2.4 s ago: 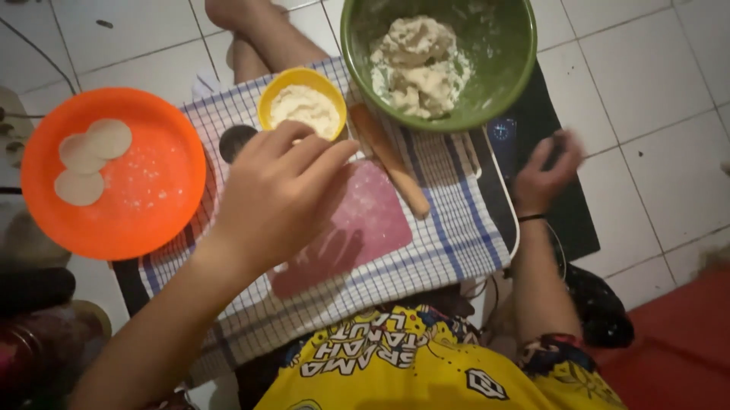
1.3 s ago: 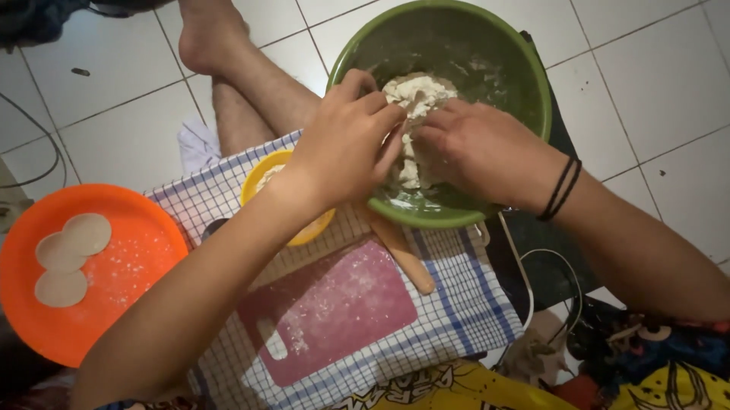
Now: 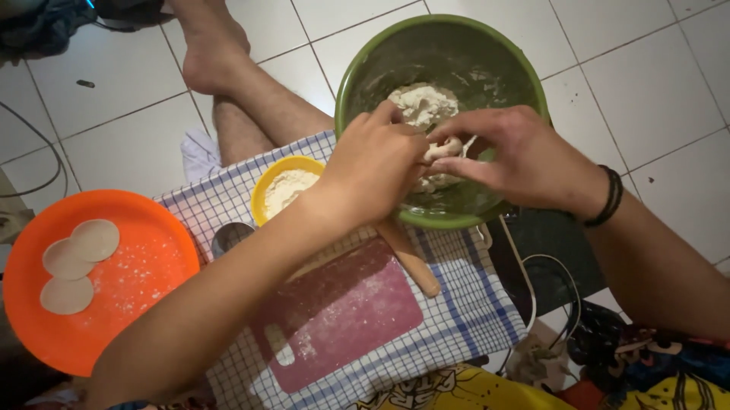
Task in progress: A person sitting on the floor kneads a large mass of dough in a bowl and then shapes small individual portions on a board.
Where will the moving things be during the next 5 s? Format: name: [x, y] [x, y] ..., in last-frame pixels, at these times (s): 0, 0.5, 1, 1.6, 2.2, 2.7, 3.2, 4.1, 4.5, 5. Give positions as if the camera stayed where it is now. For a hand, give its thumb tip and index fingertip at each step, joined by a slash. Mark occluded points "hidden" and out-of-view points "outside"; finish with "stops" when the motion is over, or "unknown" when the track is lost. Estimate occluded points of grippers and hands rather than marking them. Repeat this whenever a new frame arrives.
small piece of dough: [445, 149] [454, 146] [467, 126] hidden hidden hidden hidden hidden hidden hidden
large mass of dough: [425, 128] [426, 132] [420, 137] [423, 130] [414, 147] [413, 132] [415, 133] [416, 148] [415, 147] [421, 142]
left hand: [416, 168]/[413, 161] [421, 163]/[424, 157] [421, 173]/[411, 163] [424, 185]/[412, 175] [390, 133]/[392, 125] [374, 150]/[367, 139] [377, 140]/[363, 144] [383, 140]/[368, 148] [387, 144]/[377, 142] [393, 163]/[397, 144]
right hand: [444, 169]/[434, 143] [449, 167]/[440, 149] [458, 147]/[453, 129] [454, 142]/[450, 130] [428, 137]/[413, 129] [409, 164]/[399, 157] [409, 161]/[413, 157] [413, 155]/[405, 144] [423, 145]/[408, 142] [443, 165]/[432, 163]

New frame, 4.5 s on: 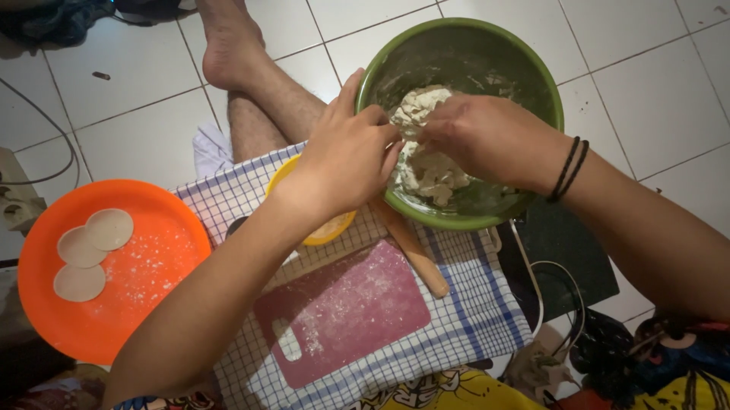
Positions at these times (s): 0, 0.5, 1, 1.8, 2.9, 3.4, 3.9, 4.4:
left hand: [400, 142]/[390, 140] [405, 161]/[409, 143] [424, 177]/[417, 157] [442, 143]/[423, 141] [397, 120]/[392, 121] [390, 120]/[385, 119] [395, 125]/[389, 127] [396, 124]/[389, 128]
right hand: [436, 144]/[421, 140] [454, 165]/[443, 162] [474, 161]/[456, 156] [453, 140]/[437, 121] [472, 133]/[476, 135] stops

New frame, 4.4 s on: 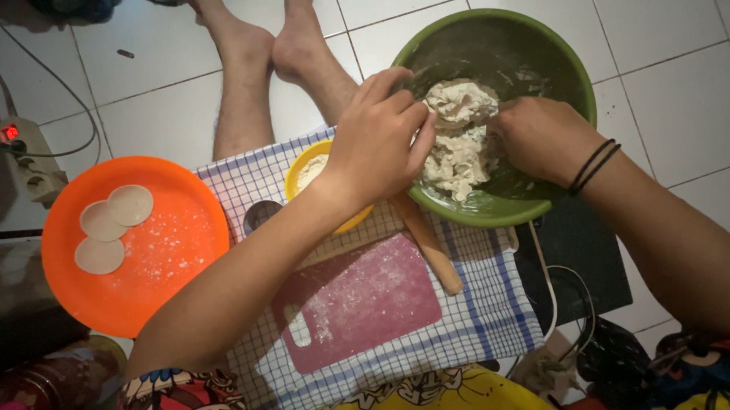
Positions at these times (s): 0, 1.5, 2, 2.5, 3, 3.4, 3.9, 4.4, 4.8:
large mass of dough: [457, 137] [460, 136] [465, 137] [477, 137] [461, 163] [464, 156] [462, 154] [459, 166] [454, 156]
left hand: [430, 116]/[422, 120] [432, 119]/[421, 121] [435, 112]/[434, 99] [436, 116]/[438, 104] [424, 113]/[432, 74] [429, 113]/[436, 77] [424, 120]/[435, 88] [423, 122]/[433, 93] [395, 109]/[404, 85]
right hand: [506, 135]/[504, 138] [510, 138]/[502, 138] [494, 153]/[505, 147] [520, 110]/[510, 108] [435, 121]/[433, 118] [446, 125]/[435, 112] [456, 119]/[463, 115] [430, 127]/[428, 117] [465, 136]/[449, 116]

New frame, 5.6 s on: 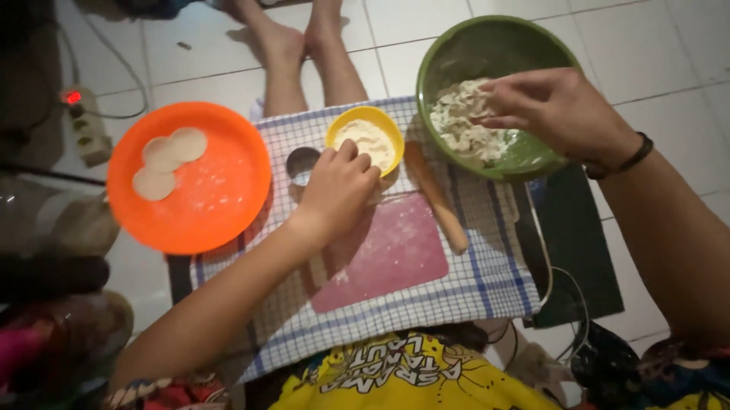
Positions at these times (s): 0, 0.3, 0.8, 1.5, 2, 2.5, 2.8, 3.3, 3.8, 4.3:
small piece of dough: [484, 105] [492, 108] [478, 117] [378, 184] [375, 183] [369, 151] [373, 146] [377, 148] [381, 151] [385, 246]
left hand: [371, 190]/[370, 175] [369, 189]/[363, 182] [358, 208]/[352, 195] [361, 206]/[359, 200] [366, 207]/[362, 195] [371, 195]/[360, 158] [369, 174]/[353, 132] [363, 201]/[360, 181] [361, 202]/[356, 182] [386, 267]/[382, 239]
right hand: [492, 109]/[483, 92] [500, 94]/[500, 67] [482, 122]/[484, 100] [380, 168]/[380, 172] [374, 171]/[374, 168] [382, 158]/[376, 147] [382, 150]/[377, 134] [374, 169]/[378, 164] [389, 156]/[387, 146] [407, 225]/[409, 223]

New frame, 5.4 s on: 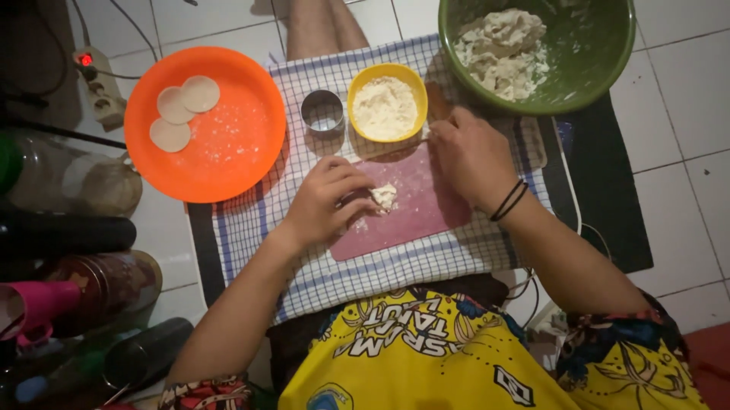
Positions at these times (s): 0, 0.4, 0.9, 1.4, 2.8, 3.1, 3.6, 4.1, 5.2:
small piece of dough: [384, 197] [384, 196] [382, 195] [376, 194] [374, 193] [374, 193] [374, 193] [374, 193] [363, 200]
left hand: [379, 205]/[377, 186] [378, 206]/[374, 187] [374, 204]/[373, 187] [372, 204]/[372, 183] [201, 231]/[198, 238] [186, 246]/[184, 255] [186, 248]/[205, 268] [197, 228]/[193, 221] [361, 153]/[376, 154]
right hand: [432, 140]/[435, 137] [424, 135]/[433, 130] [408, 166]/[406, 159] [389, 205]/[386, 194] [562, 167]/[569, 171] [567, 166]/[569, 182] [562, 169]/[566, 193] [514, 158]/[516, 149] [372, 205]/[366, 197]

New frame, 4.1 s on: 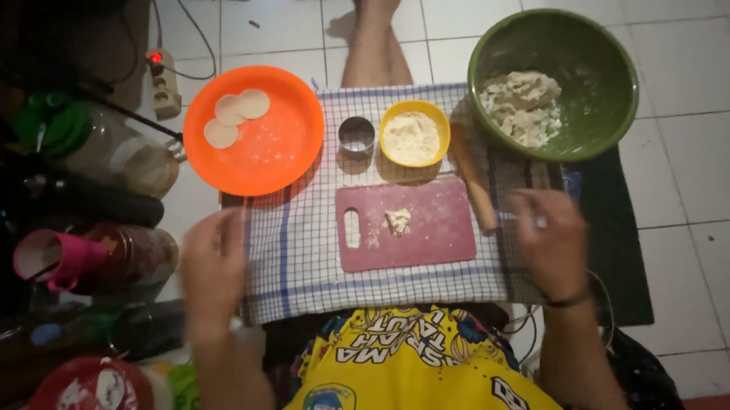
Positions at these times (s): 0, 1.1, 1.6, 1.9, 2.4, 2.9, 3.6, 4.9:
left hand: [237, 226]/[234, 220] [392, 182]/[404, 185] [395, 186]/[406, 185] [396, 187]/[405, 187] [401, 190]/[409, 191] [399, 186]/[408, 185] [390, 179]/[403, 187] [379, 174]/[394, 186]
right hand: [527, 207]/[530, 200] [392, 232]/[388, 224] [395, 226]/[386, 222] [399, 222]/[389, 220] [389, 239]/[396, 227] [393, 240]/[387, 220] [397, 225]/[383, 227] [407, 219]/[401, 209]

